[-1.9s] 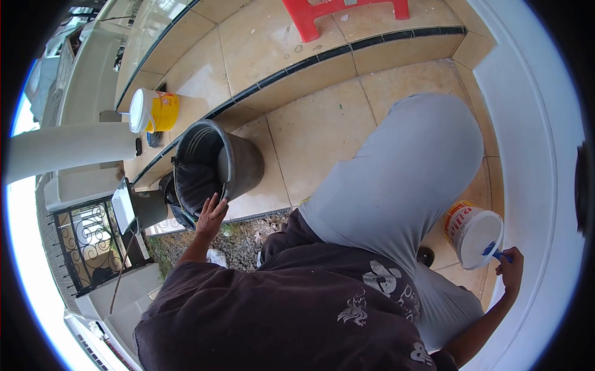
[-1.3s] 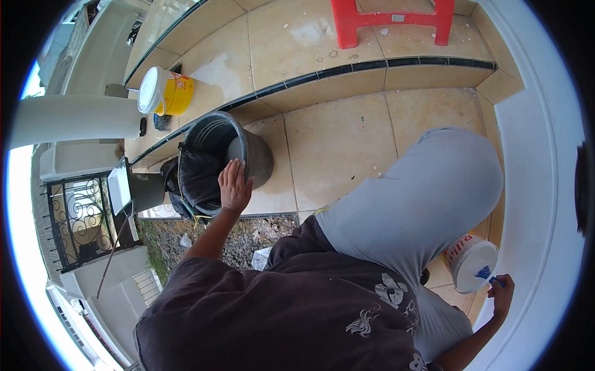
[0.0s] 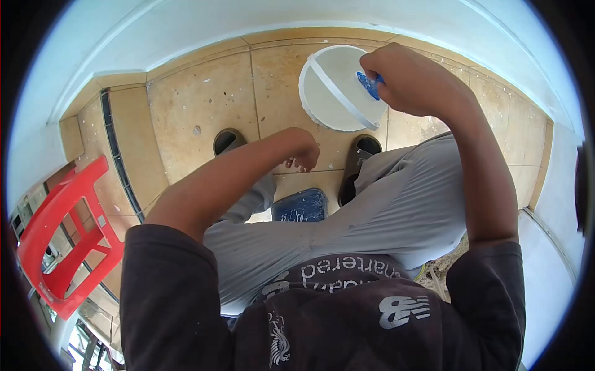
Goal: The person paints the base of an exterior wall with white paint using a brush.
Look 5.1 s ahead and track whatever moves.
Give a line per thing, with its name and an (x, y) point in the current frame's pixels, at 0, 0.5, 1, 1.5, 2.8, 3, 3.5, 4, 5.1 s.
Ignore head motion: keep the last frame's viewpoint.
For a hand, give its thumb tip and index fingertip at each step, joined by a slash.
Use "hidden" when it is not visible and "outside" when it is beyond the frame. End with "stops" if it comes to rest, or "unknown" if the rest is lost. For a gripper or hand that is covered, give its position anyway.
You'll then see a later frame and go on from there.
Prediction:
white paint bucket with red and yellow label: (342, 88) (354, 69) (360, 70) (350, 93) (342, 90) stops
blue-handled paintbrush: (371, 84) (375, 75) (379, 66) (391, 91) (340, 85) (350, 82) (386, 104) (389, 107) (376, 112)
small paint-spattered blue stool: (300, 207) (301, 213) (293, 223) (278, 214) hidden hidden hidden hidden hidden
left hand: (307, 174)/(300, 172) (332, 236)/(334, 236) (298, 246)/(294, 232) (333, 220)/(325, 195) (223, 91)/(216, 35) (174, 102)/(180, 26) (123, 111)/(126, 41) (137, 130)/(132, 53) (287, 299)/(300, 268)
right hand: (385, 79)/(381, 75) (388, 70)/(378, 61) (395, 87)/(392, 79) (398, 99)/(404, 91) (337, 89)/(337, 82) (344, 86)/(347, 80) (422, 100)/(417, 104) (429, 123)/(423, 122) (411, 119)/(404, 117)

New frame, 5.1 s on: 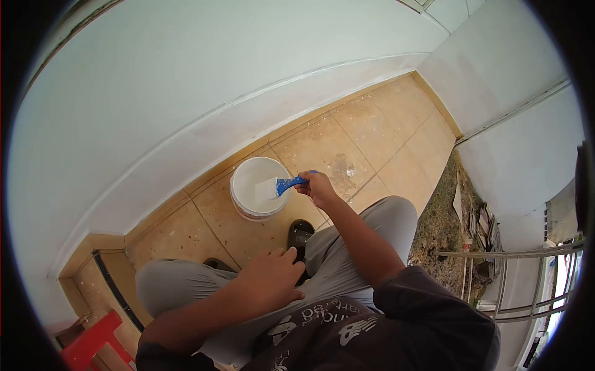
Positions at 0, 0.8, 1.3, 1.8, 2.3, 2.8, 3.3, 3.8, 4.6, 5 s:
blue-handled paintbrush: (283, 185) (287, 179) (289, 173) (291, 174) (299, 165) (304, 170) (306, 188) (304, 185) (285, 192) (215, 157)
left hand: (301, 296)/(293, 273) (297, 299)/(294, 281) (296, 296)/(291, 280) (295, 295)/(291, 278) (293, 293)/(288, 278) (292, 291)/(286, 278) (292, 293)/(286, 281) (291, 292)/(284, 279) (293, 293)/(285, 276) (292, 306)/(285, 286)
right hand: (302, 172)/(298, 175) (311, 167)/(307, 168) (316, 161)/(311, 164) (318, 160)/(312, 163) (324, 154)/(318, 157) (320, 165)/(316, 169) (326, 170)/(326, 176) (323, 171)/(322, 177) (307, 201)/(300, 199) (225, 183)/(227, 176)

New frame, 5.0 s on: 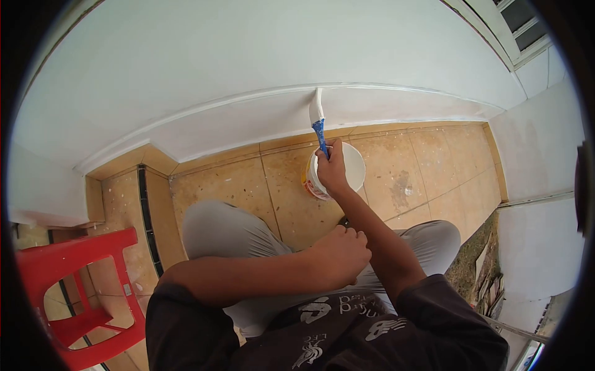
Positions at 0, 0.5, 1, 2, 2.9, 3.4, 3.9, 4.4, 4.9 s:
blue-handled paintbrush: (319, 124) (186, 154) (295, 122) (227, 140) (351, 123) (214, 162) (374, 125) (302, 132) (334, 144)
left hand: (351, 280)/(353, 259) (325, 278)/(324, 253) (324, 280)/(322, 253) (327, 274)/(321, 246) (339, 277)/(332, 250) (336, 264)/(328, 240) (336, 266)/(328, 240) (345, 264)/(333, 239) (338, 267)/(327, 246)
right hand: (319, 151)/(324, 145) (202, 180)/(202, 175) (300, 149)/(304, 144) (240, 171)/(241, 167) (348, 143)/(353, 142) (236, 182)/(237, 178) (374, 142)/(378, 142) (301, 159)/(306, 154) (358, 151)/(359, 149)

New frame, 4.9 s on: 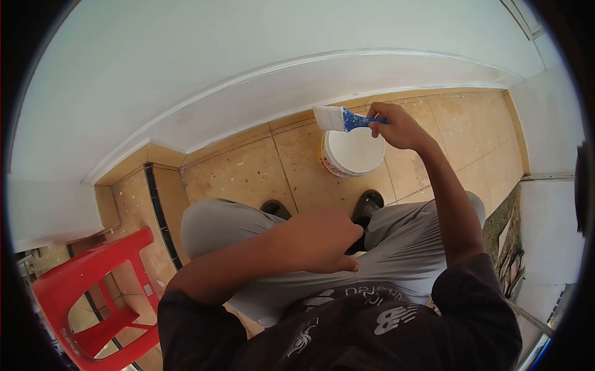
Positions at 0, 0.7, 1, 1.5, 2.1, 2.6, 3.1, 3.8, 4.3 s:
white paint bucket with red and yellow label: (352, 151) (352, 151) (352, 151) (352, 151) (352, 151) (352, 151) (351, 144) (369, 150) (368, 158)
blue-handled paintbrush: (348, 120) (365, 148) (387, 143) (396, 156) (402, 155) (391, 152) (390, 153) (408, 161) (366, 112)
left hand: (355, 267)/(342, 241) (351, 268)/(342, 245) (352, 267)/(341, 245) (351, 263)/(341, 245) (352, 264)/(341, 246) (354, 247)/(342, 226) (312, 128)/(316, 132) (341, 143)/(345, 149) (454, 199)/(434, 190)
right hand: (375, 126)/(376, 124) (374, 145)/(374, 143) (408, 140)/(406, 143) (417, 147)/(421, 153) (423, 145)/(425, 152) (410, 154)/(406, 154) (408, 162)/(404, 163) (422, 173)/(418, 171) (370, 139)/(370, 132)

